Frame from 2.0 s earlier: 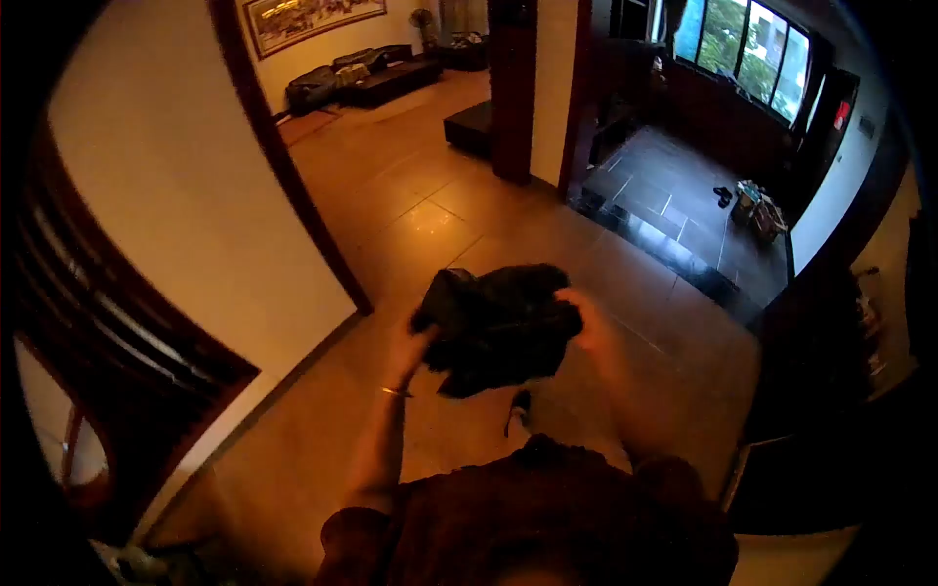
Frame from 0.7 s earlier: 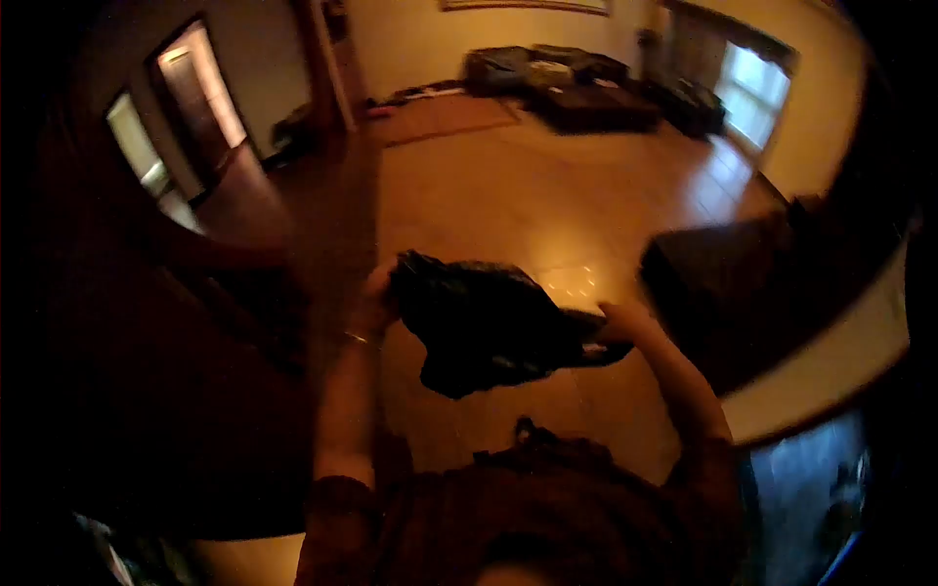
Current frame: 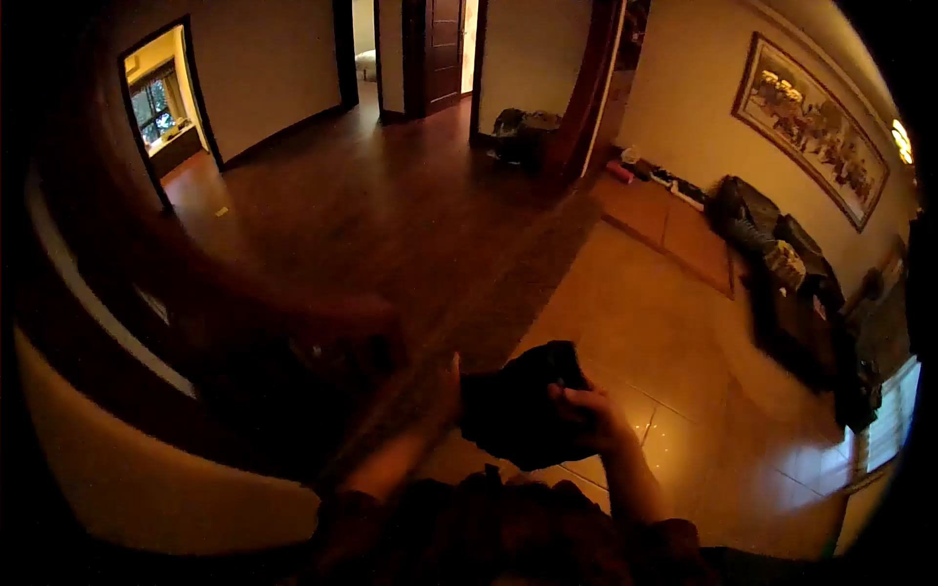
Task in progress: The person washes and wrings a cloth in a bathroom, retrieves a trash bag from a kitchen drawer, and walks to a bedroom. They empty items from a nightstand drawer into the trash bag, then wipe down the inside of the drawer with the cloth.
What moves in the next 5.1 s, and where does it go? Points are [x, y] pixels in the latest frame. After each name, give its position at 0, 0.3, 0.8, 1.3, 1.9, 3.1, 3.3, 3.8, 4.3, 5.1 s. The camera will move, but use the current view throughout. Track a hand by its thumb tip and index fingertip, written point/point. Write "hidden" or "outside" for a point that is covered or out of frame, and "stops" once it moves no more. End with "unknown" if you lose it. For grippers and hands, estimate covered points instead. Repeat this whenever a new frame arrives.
black plastic trash bag: [525, 407] [517, 282] [441, 70] [399, 131] [384, 75] [317, 68] [310, 73] [316, 56] [338, 48] [362, 45]
left hand: [477, 408]/[465, 378] [450, 272]/[441, 273] [400, 72]/[389, 61] [364, 114]/[354, 117] [381, 78]/[379, 78] [310, 65]/[312, 65] [301, 70]/[302, 71] [326, 54]/[328, 54] [342, 47]/[344, 48] [360, 45]/[360, 46]
right hand: [569, 394]/[559, 372] [559, 245]/[557, 241] [477, 86]/[487, 76] [427, 117]/[425, 116] [405, 91]/[404, 93] [337, 46]/[337, 47] [332, 41]/[332, 41] [327, 39]/[328, 40] [339, 32]/[340, 33] [378, 60]/[380, 61]

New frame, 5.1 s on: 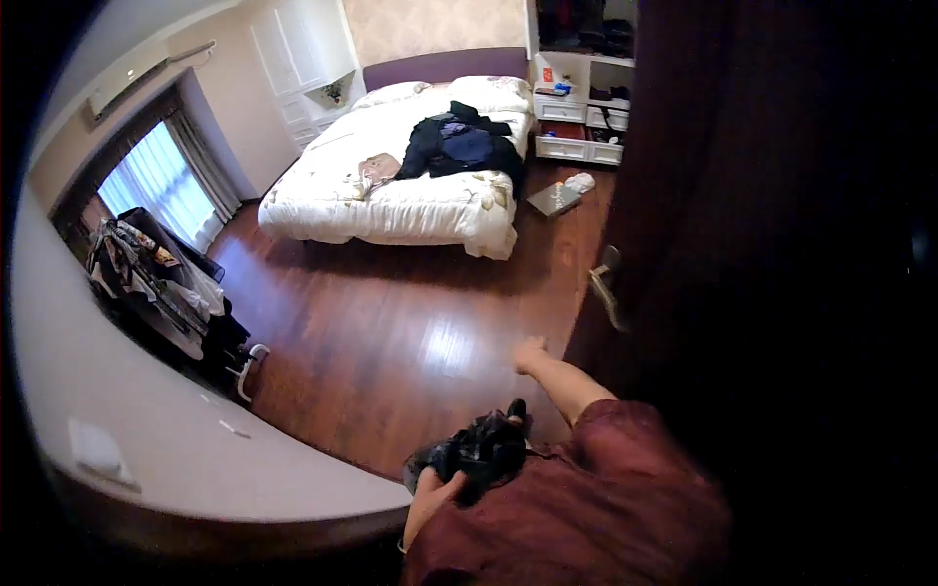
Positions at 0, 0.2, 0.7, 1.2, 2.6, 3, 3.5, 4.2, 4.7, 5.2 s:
black plastic trash bag: [472, 454] [426, 364] [381, 227] [475, 135] [566, 92] [571, 94] [573, 109] [559, 128] [552, 135] [554, 141]
left hand: [462, 471]/[463, 462] [403, 382]/[403, 378] [431, 211]/[432, 213] [510, 144]/[511, 146] [565, 92]/[565, 94] [585, 94]/[585, 97] [566, 108]/[567, 109] [558, 121]/[548, 122] [555, 135]/[553, 137] [558, 135]/[558, 136]
right hand: [521, 369]/[523, 362] [546, 330]/[550, 320] [558, 299]/[560, 299] [563, 290]/[568, 296] [623, 115]/[623, 117] [588, 93]/[578, 93] [573, 109]/[574, 111] [554, 140]/[553, 136] [559, 126]/[556, 124] [565, 135]/[560, 130]

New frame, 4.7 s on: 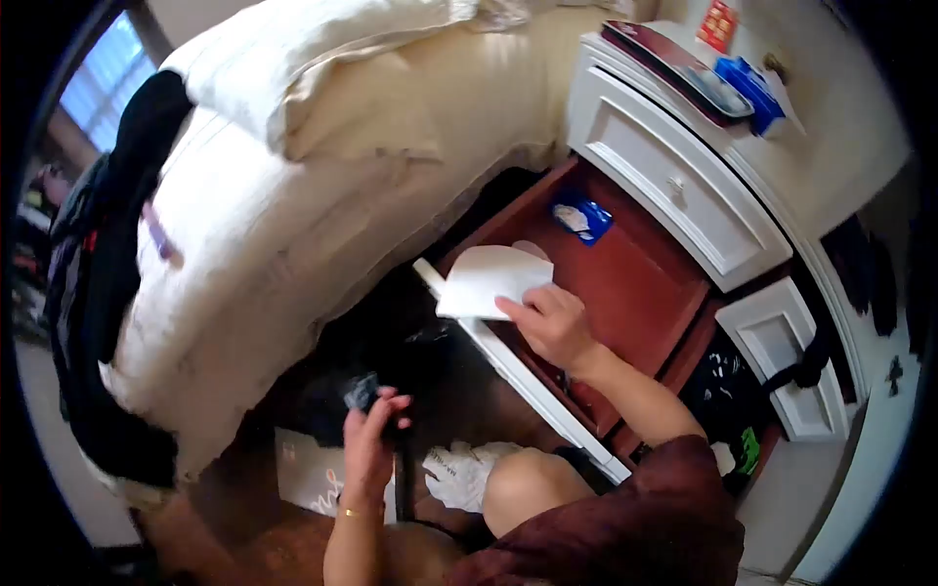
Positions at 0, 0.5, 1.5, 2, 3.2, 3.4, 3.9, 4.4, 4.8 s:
black plastic trash bag: [374, 381] [387, 399] [325, 398] [293, 402] [410, 381] [422, 392] [446, 380] [436, 380] [406, 395]
white sheet of paper: [492, 283] [471, 344] [360, 416] [360, 342] hidden hidden hidden hidden hidden
pink oval pad: [531, 251] [531, 251] [531, 251] [531, 251] [531, 251] [531, 251] [555, 232] [559, 212] [558, 212]
left hand: [385, 400]/[383, 390] [466, 367]/[465, 368] [274, 430]/[292, 424] [358, 438]/[336, 416] [333, 417]/[323, 384] [337, 421]/[345, 397] [326, 401]/[343, 381] [326, 397]/[331, 379] [354, 436]/[303, 389]
right hand: [522, 316]/[504, 301] [506, 389]/[488, 355] [440, 398]/[405, 389] [381, 366]/[376, 343] [484, 326]/[483, 340] [545, 253]/[564, 239] [564, 225]/[569, 217] [567, 211]/[606, 212] [572, 217]/[572, 208]

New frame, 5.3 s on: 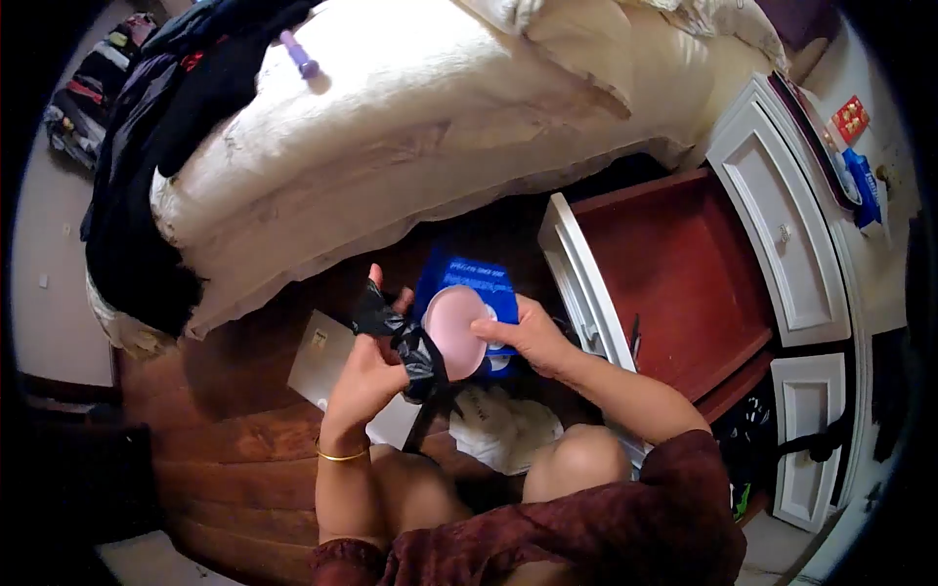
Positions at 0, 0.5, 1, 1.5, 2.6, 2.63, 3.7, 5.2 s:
black plastic trash bag: [410, 344] [427, 358] [429, 315] [443, 337] [450, 317] [449, 318] [475, 327] [469, 332]
blue eye mask packet: [476, 300] [484, 355] [491, 321] [477, 322] hidden hidden hidden hidden
pink oval pad: [456, 331] [438, 341] hidden hidden hidden hidden hidden hidden
bunch of black and pink pens: [635, 337] [635, 337] [635, 337] [635, 337] [638, 345] [637, 342] [473, 313] hidden
left hand: [435, 365]/[379, 273] [371, 366]/[324, 279] [412, 326]/[413, 272] [449, 330]/[449, 322] [436, 329]/[430, 293] [436, 329]/[431, 293] [459, 340]/[431, 264] [489, 312]/[449, 255]
right hand: [477, 327]/[471, 310] [452, 335]/[452, 325] [503, 311]/[492, 300] [490, 317]/[482, 306] [630, 366]/[648, 358] [630, 363]/[647, 354] [472, 331]/[470, 315] [686, 257]/[686, 253]

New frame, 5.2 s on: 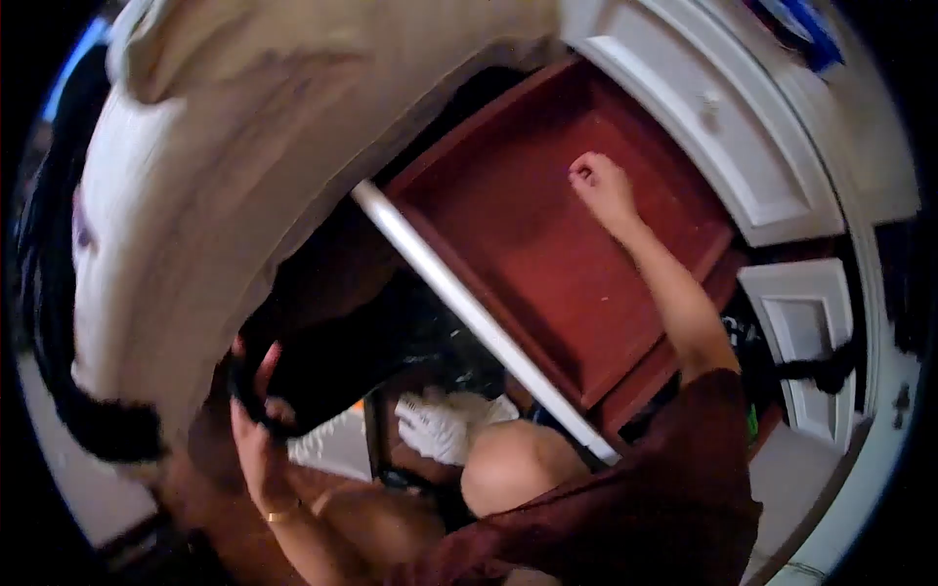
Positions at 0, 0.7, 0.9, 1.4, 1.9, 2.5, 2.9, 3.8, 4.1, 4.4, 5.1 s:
black plastic trash bag: [366, 352] [362, 351] [366, 334] [409, 418] [420, 404] [305, 321] [329, 399] [329, 399] [309, 408] stops
flat gray box with white script: [330, 439] [330, 439] [330, 439] [330, 439] [304, 431] [285, 450] [249, 477] stops
small orange scrap: hidden hidden hidden hidden hidden hidden [314, 453] [284, 466] hidden hidden hidden
left hand: [276, 402]/[238, 346] [263, 411]/[226, 359] [248, 409]/[220, 368] [312, 539]/[322, 524] [260, 428]/[242, 412] [338, 433]/[336, 426] [318, 463]/[296, 448] [285, 465]/[284, 459] [310, 449]/[310, 440] [272, 441]/[274, 436] [316, 421]/[313, 419]
right hand: [576, 176]/[575, 172] [348, 375]/[332, 359] [395, 392]/[405, 346] [463, 464]/[479, 450] [402, 442]/[401, 426] [249, 454]/[221, 446] [355, 490]/[346, 482] [332, 426]/[319, 395] [267, 420]/[269, 403] [302, 435]/[292, 430] [317, 412]/[300, 383]

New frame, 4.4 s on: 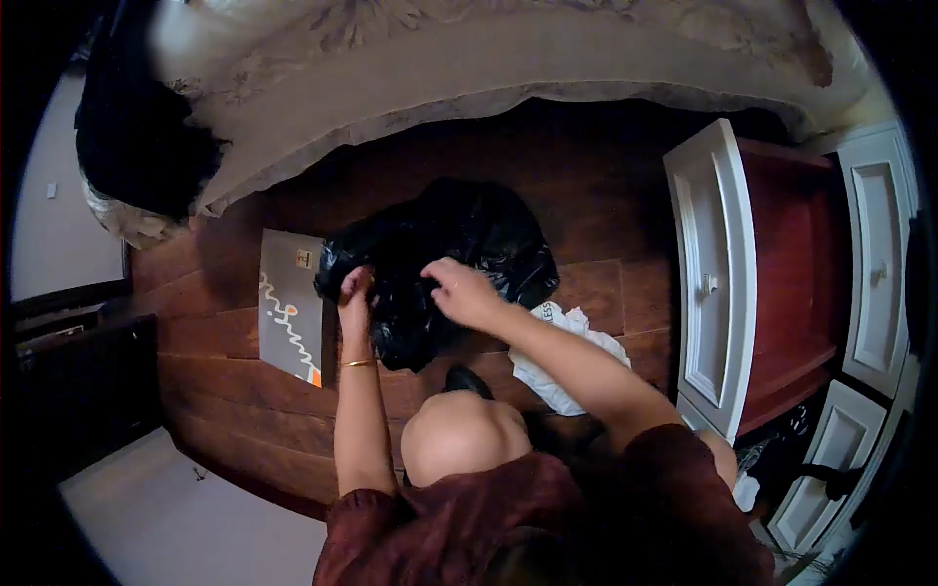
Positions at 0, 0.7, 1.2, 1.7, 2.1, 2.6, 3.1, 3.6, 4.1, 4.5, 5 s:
black plastic trash bag: [440, 256] [464, 259] [478, 273] [722, 362] stops
white cloth with printed lettering: [564, 363] [564, 363] [584, 365] [872, 457] hidden hidden [859, 378] [838, 373] [829, 365] [824, 349] [827, 362]
left hand: [369, 274]/[370, 269] [435, 279]/[430, 274] [426, 314]/[435, 306] [653, 338]/[695, 258] [833, 257]/[818, 247] unknown
right hand: [439, 288]/[427, 276] [507, 275]/[505, 229] [566, 385]/[546, 357] [798, 448]/[791, 417] unknown

